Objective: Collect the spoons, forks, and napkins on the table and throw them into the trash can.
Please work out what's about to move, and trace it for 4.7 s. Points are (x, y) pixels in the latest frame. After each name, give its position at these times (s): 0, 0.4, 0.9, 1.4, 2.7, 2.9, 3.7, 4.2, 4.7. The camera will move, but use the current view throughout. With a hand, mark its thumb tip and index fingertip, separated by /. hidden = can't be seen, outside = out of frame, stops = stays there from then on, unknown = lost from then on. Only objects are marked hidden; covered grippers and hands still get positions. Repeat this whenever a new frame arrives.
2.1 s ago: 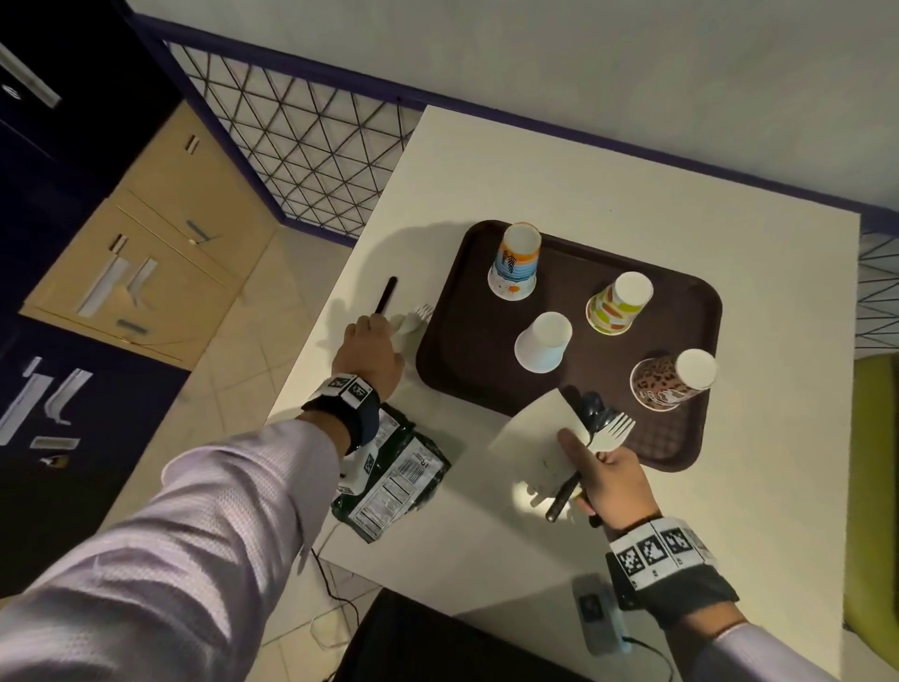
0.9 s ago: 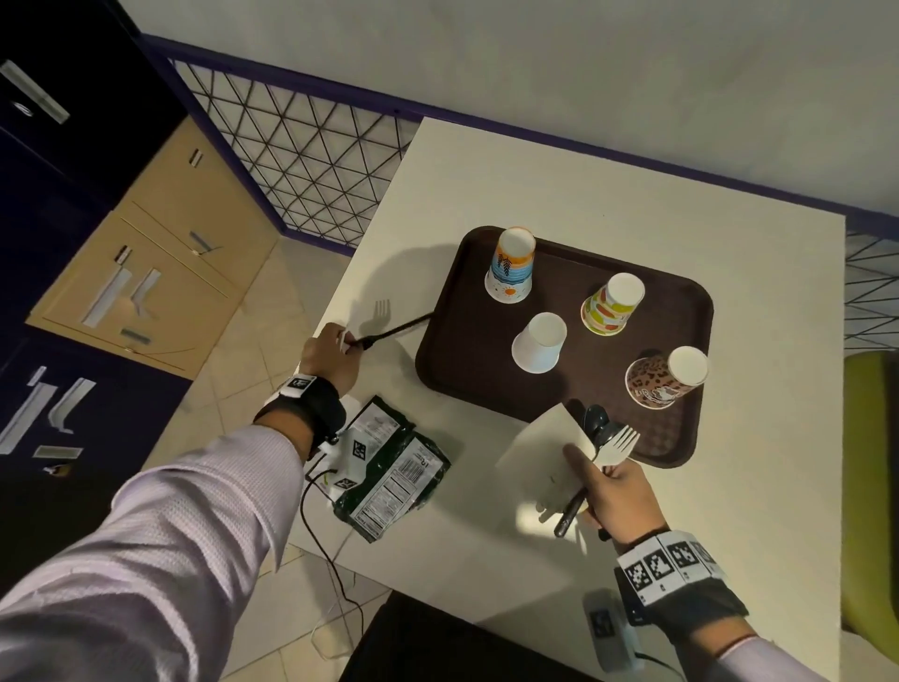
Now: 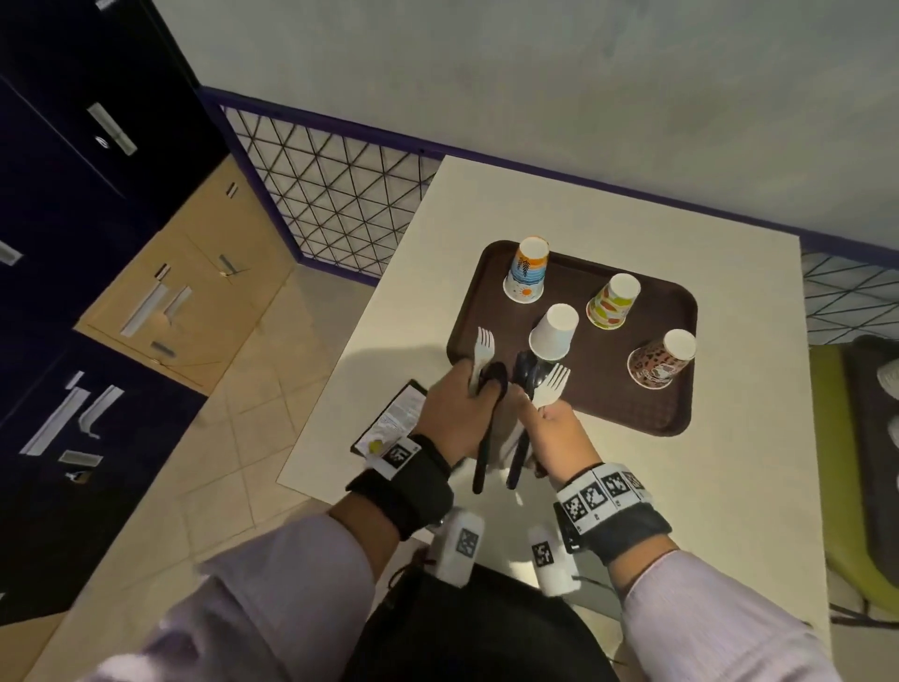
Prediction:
bunch of plastic cutlery with napkin: (534, 398) (523, 418) (534, 413) (540, 414) (550, 444) (565, 452) (584, 428) (571, 417) (580, 429)
white fork and black spoon: (486, 385) (493, 400) (502, 400) (512, 414) (535, 442) (552, 451) (551, 425) (550, 408) (553, 422)
green snack packet: (396, 423) (396, 423) (396, 423) (396, 423) (424, 445) (424, 441) (511, 412) (531, 383) (525, 396)
left hand: (498, 376)/(489, 388) (498, 384)/(501, 403) (497, 397)/(495, 370) (490, 413)/(517, 410) (421, 415)/(389, 375) (412, 456)/(376, 399) (493, 414)/(493, 393) (528, 411)/(524, 416) (533, 420)/(523, 402)
right hand: (513, 385)/(533, 437) (492, 427)/(496, 442) (491, 406)/(489, 402) (512, 401)/(489, 415) (518, 444)/(522, 446) (531, 452)/(537, 458) (536, 421)/(541, 442) (534, 418)/(535, 433) (539, 425)/(539, 412)

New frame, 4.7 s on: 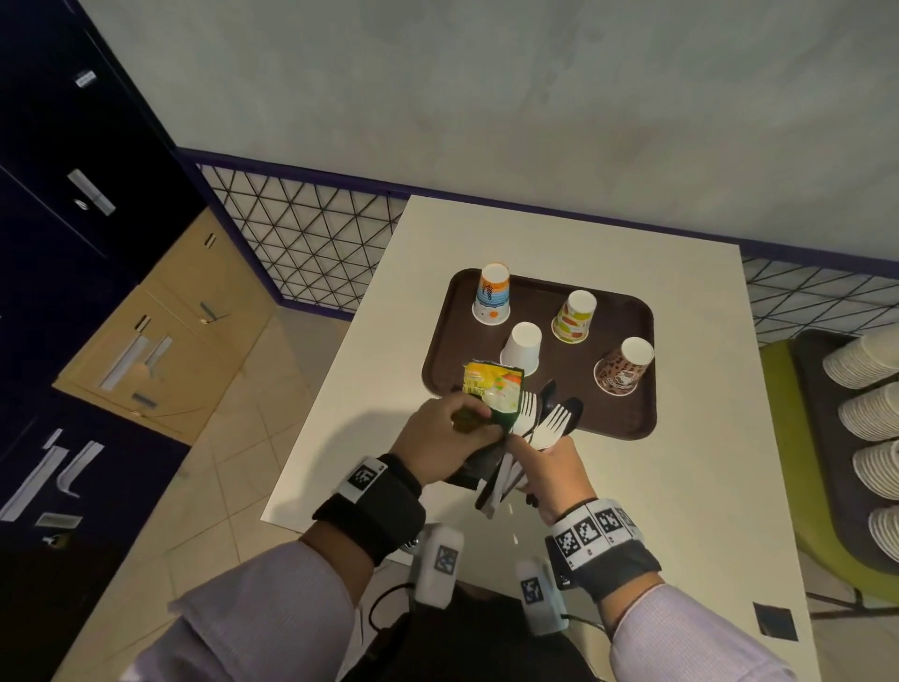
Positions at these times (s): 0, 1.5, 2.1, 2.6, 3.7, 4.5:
bunch of plastic cutlery with napkin: (544, 435) (577, 429) (576, 429) (582, 443) hidden hidden
white fork and black spoon: (518, 430) (562, 404) (559, 395) (566, 416) hidden hidden
green snack packet: (490, 408) (529, 428) (523, 440) (521, 466) hidden hidden
left hand: (499, 430)/(489, 415) (519, 414)/(529, 401) (525, 427)/(523, 400) (529, 456)/(528, 426) unknown
right hand: (506, 435)/(504, 422) (532, 409)/(521, 403) (557, 404)/(512, 402) (555, 415)/(508, 426) unknown

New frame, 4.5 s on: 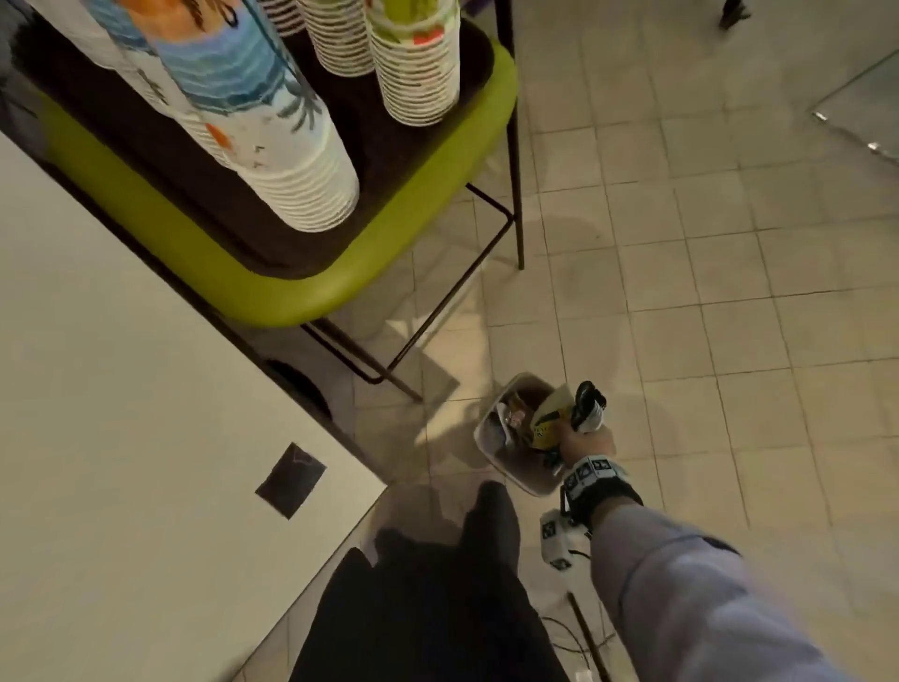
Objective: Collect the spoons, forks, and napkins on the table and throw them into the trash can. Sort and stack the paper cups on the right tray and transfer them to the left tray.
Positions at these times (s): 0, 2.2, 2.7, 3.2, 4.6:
stack of beach-print paper cups: (260, 112) hidden hidden hidden outside

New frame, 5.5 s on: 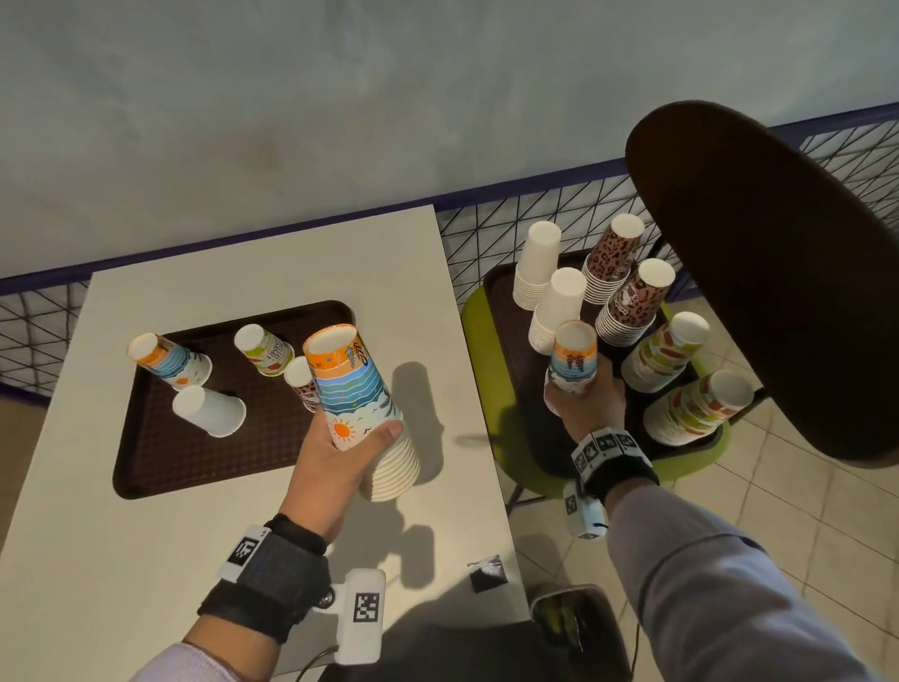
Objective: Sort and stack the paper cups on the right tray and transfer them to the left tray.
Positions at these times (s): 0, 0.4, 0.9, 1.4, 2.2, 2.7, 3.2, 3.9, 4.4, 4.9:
stack of beach-print paper cups: (360, 412) (321, 441) (99, 506) outside outside outside hidden hidden (106, 336) (106, 336)
stack of beach-print paper cups: (570, 366) (551, 393) (270, 367) (127, 292) (166, 352) (176, 370) stops
left hand: (396, 430)/(376, 392) (357, 457)/(339, 420) (134, 506)/(140, 474) outside outside outside unknown
right hand: (543, 389)/(588, 359) (518, 416)/(538, 381) (213, 411)/(239, 364) (66, 327)/(109, 286) (109, 374)/(155, 328) (93, 419)/(93, 392) unknown

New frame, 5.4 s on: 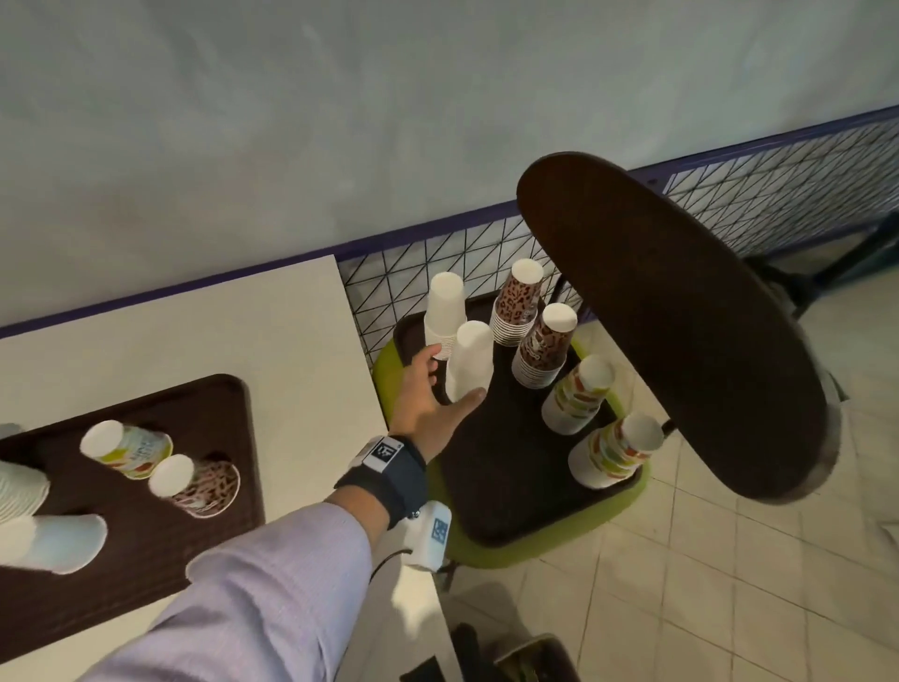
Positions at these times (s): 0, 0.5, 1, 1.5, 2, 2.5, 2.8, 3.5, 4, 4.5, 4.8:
stack of white paper cups: (469, 361) hidden hidden hidden (245, 485) (243, 474) (227, 495) outside outside outside outside
stack of white paper cups: (445, 312) (445, 312) (445, 312) (445, 312) (445, 309) (438, 314) (448, 336) (264, 490) outside outside (20, 523)

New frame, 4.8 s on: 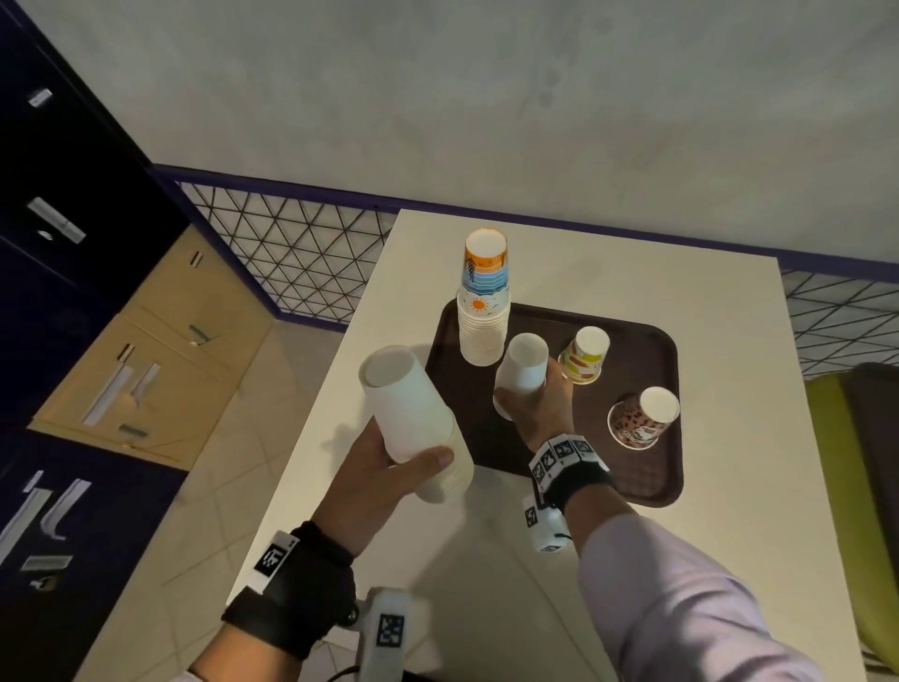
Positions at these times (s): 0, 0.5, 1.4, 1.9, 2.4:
stack of white paper cups: (416, 423) (433, 402) (493, 403) (587, 329) hidden
left hand: (445, 458)/(429, 405) (464, 434)/(449, 386) (476, 420)/(499, 375) (382, 519)/(395, 491) unknown
right hand: (493, 392)/(530, 356) (515, 424)/(558, 373) (488, 424)/(499, 374) (540, 362)/(587, 312) unknown

